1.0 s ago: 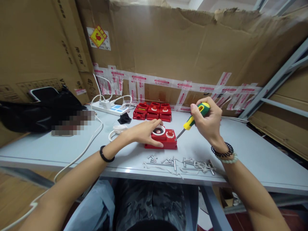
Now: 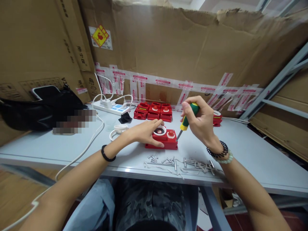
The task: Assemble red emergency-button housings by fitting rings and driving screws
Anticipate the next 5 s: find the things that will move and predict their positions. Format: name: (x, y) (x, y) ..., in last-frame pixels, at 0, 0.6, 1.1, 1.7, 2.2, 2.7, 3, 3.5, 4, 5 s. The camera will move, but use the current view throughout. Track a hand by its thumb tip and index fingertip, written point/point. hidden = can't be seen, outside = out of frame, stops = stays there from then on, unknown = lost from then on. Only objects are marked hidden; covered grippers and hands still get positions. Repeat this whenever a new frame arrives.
right hand: (184, 105)/(184, 106) (186, 110)/(180, 97) (184, 112)/(183, 98) (186, 111)/(184, 101) (190, 111)/(183, 101) (184, 113)/(185, 105) (184, 113)/(182, 102) (183, 113)/(188, 108) (185, 115)/(185, 105) (185, 109)/(191, 109)

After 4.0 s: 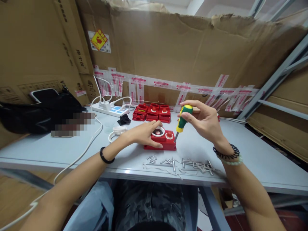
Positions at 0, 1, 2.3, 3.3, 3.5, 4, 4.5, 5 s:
green and yellow screwdriver: (182, 121) (186, 121) (185, 118) (189, 107) (200, 102) (234, 147) (205, 155) (201, 152)
left hand: (162, 148)/(162, 129) (162, 148)/(162, 128) (167, 142)/(165, 122) (164, 146)/(167, 128) (166, 139)/(162, 124) (162, 143)/(165, 126) (165, 141)/(167, 128) (165, 141)/(167, 128)
right hand: (182, 115)/(181, 106) (182, 110)/(188, 110) (182, 106)/(190, 108) (193, 97)/(196, 96) (212, 89)/(216, 90) (238, 131)/(245, 132) (195, 159)/(195, 160) (193, 157)/(194, 160)

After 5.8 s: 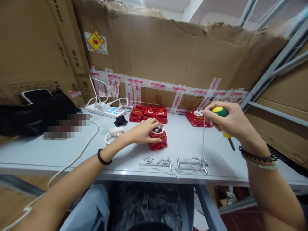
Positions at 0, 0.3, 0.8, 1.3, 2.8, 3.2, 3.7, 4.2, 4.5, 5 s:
green and yellow screwdriver: (222, 118) (208, 122) (194, 153) (203, 154) (185, 133) (200, 122) (194, 120) (192, 119) (192, 119) (194, 119)
metal pin with white cord: (204, 141) (195, 141) (188, 163) (188, 155) (182, 143) (180, 142) (178, 142) stops
left hand: (162, 141)/(164, 128) (162, 141)/(164, 128) (161, 141)/(164, 128) (161, 141)/(164, 128) (166, 135)/(167, 135) (165, 133)/(170, 128) (164, 130)/(165, 125) (164, 129)/(165, 126) (164, 128)/(165, 125) (165, 127)/(165, 124)
right hand: (201, 112)/(205, 116) (192, 122)/(195, 125) (188, 159)/(187, 157) (194, 159)/(194, 159) (180, 139)/(180, 139) (202, 109)/(203, 104) (197, 106)/(199, 111) (198, 107)/(198, 111) (199, 107)/(200, 112) (202, 107)/(203, 111)

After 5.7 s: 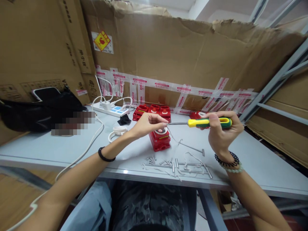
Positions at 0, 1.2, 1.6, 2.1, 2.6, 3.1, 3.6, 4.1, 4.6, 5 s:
red emergency-button housing: (160, 139) (161, 139) (157, 128) (158, 120) (159, 121) (157, 120) (155, 119) (154, 119) stops
green and yellow screwdriver: (202, 123) (201, 120) (200, 120) (201, 121) (200, 122) (195, 120) (192, 120) (190, 120) (187, 120) (187, 122)
left hand: (168, 126)/(167, 124) (156, 152)/(171, 128) (158, 139)/(159, 121) (161, 130)/(155, 112) (162, 133)/(157, 114) (160, 131)/(156, 113) (160, 129)/(154, 112) (158, 129)/(154, 111) (156, 126)/(153, 110) (156, 126)/(153, 110)
right hand: (210, 113)/(212, 118) (207, 111)/(212, 115) (207, 111)/(211, 116) (208, 111)/(211, 116) (205, 111)/(209, 117) (201, 119)/(206, 111) (197, 119)/(200, 114) (194, 118)/(196, 117) (191, 118)/(194, 123) (190, 121)/(193, 120)

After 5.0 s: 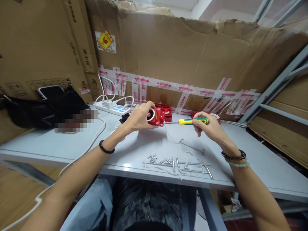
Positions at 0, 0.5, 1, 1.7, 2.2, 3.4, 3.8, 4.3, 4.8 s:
red emergency-button housing: (155, 116) (154, 116) (157, 118) (158, 119) (159, 121) (157, 126) (154, 129) (159, 130) (159, 129)
green and yellow screwdriver: (188, 121) (188, 122) (195, 120) (199, 118) (200, 117) (200, 117) (199, 117) (192, 119) (202, 121)
left hand: (158, 126)/(155, 110) (157, 125)/(155, 109) (161, 127)/(156, 111) (161, 129)/(156, 112) (162, 133)/(158, 113) (164, 127)/(157, 115) (163, 126)/(162, 111) (168, 125)/(164, 123) (166, 124)/(165, 124)
right hand: (192, 121)/(195, 120) (191, 121)/(193, 122) (199, 113)/(200, 119) (206, 109)/(206, 116) (207, 109)/(208, 115) (208, 109)/(208, 115) (205, 110)/(207, 116) (200, 112)/(201, 117) (209, 111)/(209, 114)

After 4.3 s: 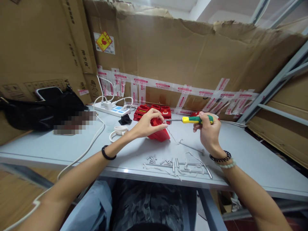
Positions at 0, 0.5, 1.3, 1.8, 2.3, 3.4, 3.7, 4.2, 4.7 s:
red emergency-button housing: (158, 130) (159, 129) (160, 124) (161, 127) (159, 118) (164, 124) (163, 122) (163, 122) (164, 124)
green and yellow screwdriver: (192, 119) (201, 121) (182, 128) (181, 130) (185, 128) (177, 135) (183, 129) (186, 130) (181, 134)
left hand: (167, 126)/(163, 124) (166, 125)/(164, 125) (168, 133)/(169, 125) (157, 138)/(164, 117) (164, 129)/(160, 108) (162, 128)/(170, 116) (162, 128)/(166, 112) (162, 128)/(166, 111) (162, 129)/(169, 114)
right hand: (199, 112)/(200, 118) (208, 111)/(208, 114) (172, 129)/(171, 132) (171, 130)/(170, 132) (174, 127)/(173, 128) (170, 132)/(172, 134) (170, 127)/(173, 127) (175, 128)/(171, 125) (173, 129)/(172, 131)

